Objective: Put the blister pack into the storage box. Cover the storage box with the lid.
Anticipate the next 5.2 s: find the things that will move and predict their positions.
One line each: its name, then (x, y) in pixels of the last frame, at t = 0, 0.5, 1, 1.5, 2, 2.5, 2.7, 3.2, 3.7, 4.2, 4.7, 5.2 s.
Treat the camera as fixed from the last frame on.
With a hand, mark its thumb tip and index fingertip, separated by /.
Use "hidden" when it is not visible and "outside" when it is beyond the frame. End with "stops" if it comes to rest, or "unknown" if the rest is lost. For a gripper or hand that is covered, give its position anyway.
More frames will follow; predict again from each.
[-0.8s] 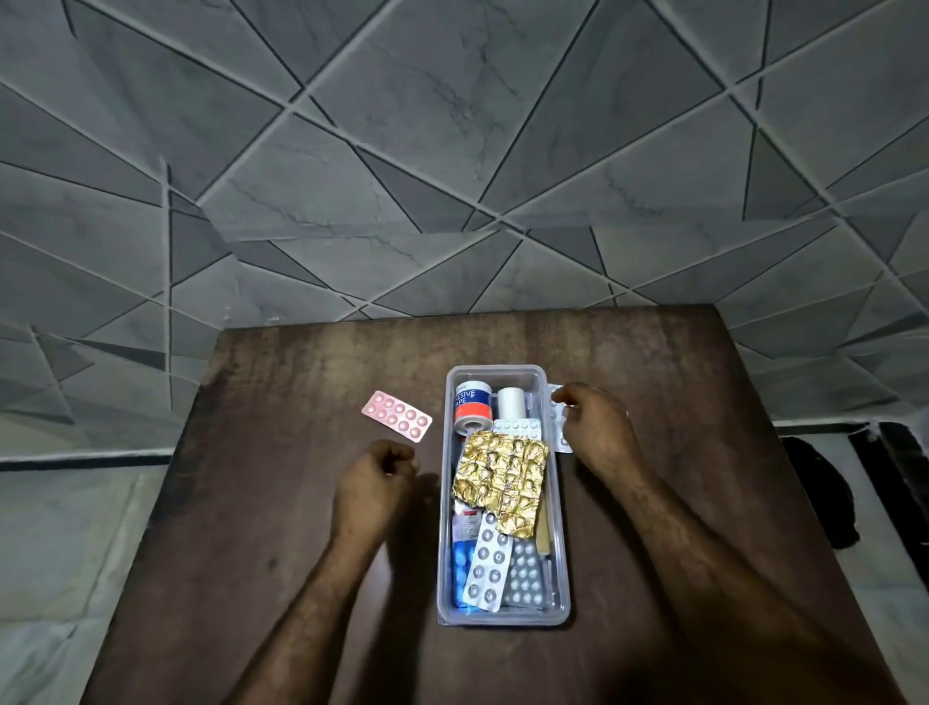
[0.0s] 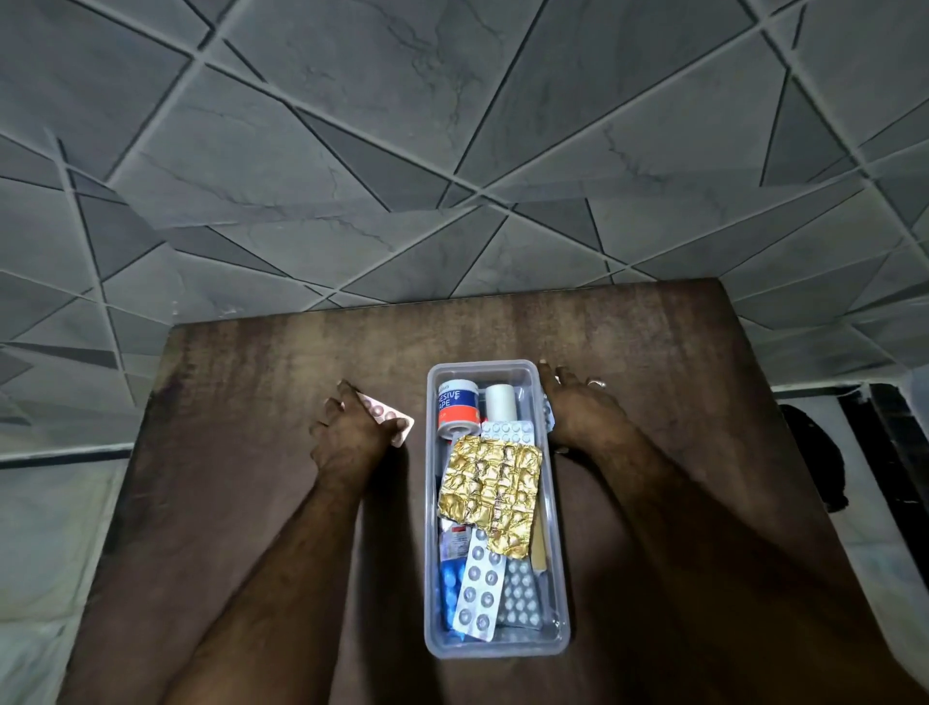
pink blister pack: (383, 417) (381, 425) (376, 437) (363, 491) (329, 497) (486, 550) (469, 616) stops
silver blister pack: (549, 411) (550, 405) (555, 437) (571, 429) (531, 457) (499, 508) stops
clear plastic storage box: (495, 506) (495, 506) (495, 506) (495, 506) (495, 506) (495, 506) (495, 506) (494, 507) (488, 516) (460, 501) (470, 513) (482, 496)
blue-grey box lid: hidden hidden hidden hidden hidden hidden hidden hidden hidden (556, 502) (598, 484) (586, 477)
left hand: (404, 419)/(338, 383) (396, 436)/(363, 402) (396, 463)/(379, 418) (383, 485)/(354, 451) (338, 455)/(335, 465) (472, 453)/(463, 468) (446, 460)/(433, 459) (440, 511)/(435, 500) (436, 520)/(434, 512) (400, 504)/(403, 495) (417, 515)/(415, 504) (433, 498)/(431, 487)
right hand: (529, 434)/(543, 362) (551, 429)/(550, 375) (561, 428)/(551, 392) (575, 400)/(585, 377) (536, 386)/(542, 363) (541, 446)/(542, 425) (554, 457)/(548, 442) (548, 525)/(540, 525) (533, 532)/(548, 539) (581, 505)/(588, 502) (627, 467)/(629, 454) (593, 472)/(602, 449)

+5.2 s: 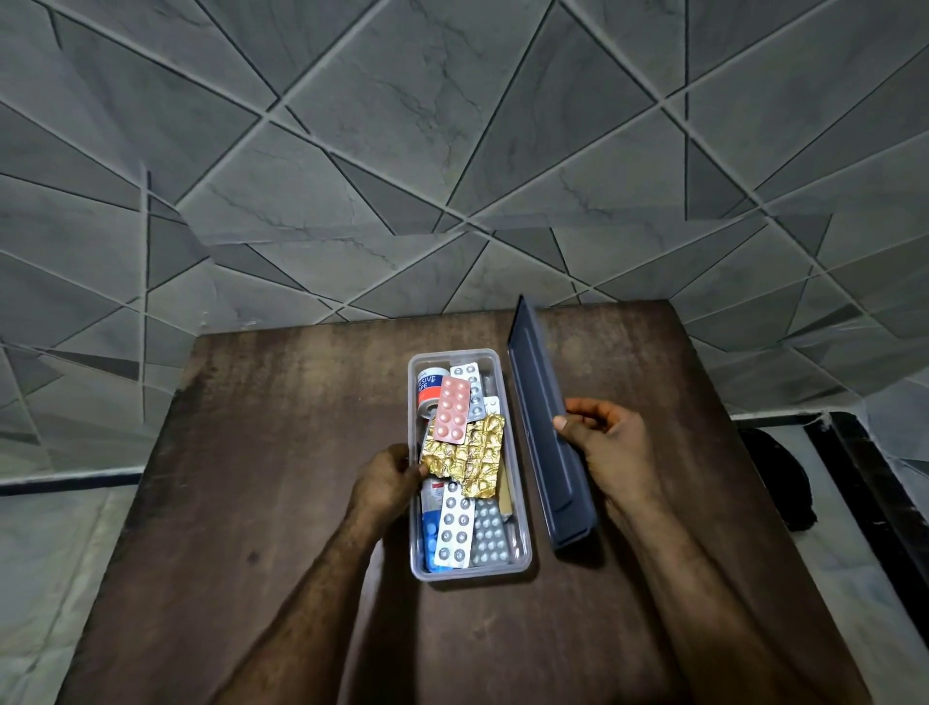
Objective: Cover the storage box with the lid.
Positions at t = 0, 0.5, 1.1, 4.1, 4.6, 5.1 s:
clear plastic storage box: (467, 464) (447, 474) hidden hidden hidden hidden
blue-grey box lid: (549, 427) (489, 423) (467, 456) (465, 460) (463, 463) (464, 471)
left hand: (426, 463)/(424, 458) (468, 419)/(468, 424) (415, 448)/(415, 445) (419, 356)/(417, 359) (420, 408)/(415, 422) (417, 475)/(417, 481)
right hand: (554, 422)/(561, 406) (454, 460)/(458, 434) (511, 471)/(519, 453) (485, 343)/(494, 364) (498, 398)/(505, 412) (507, 462)/(511, 470)

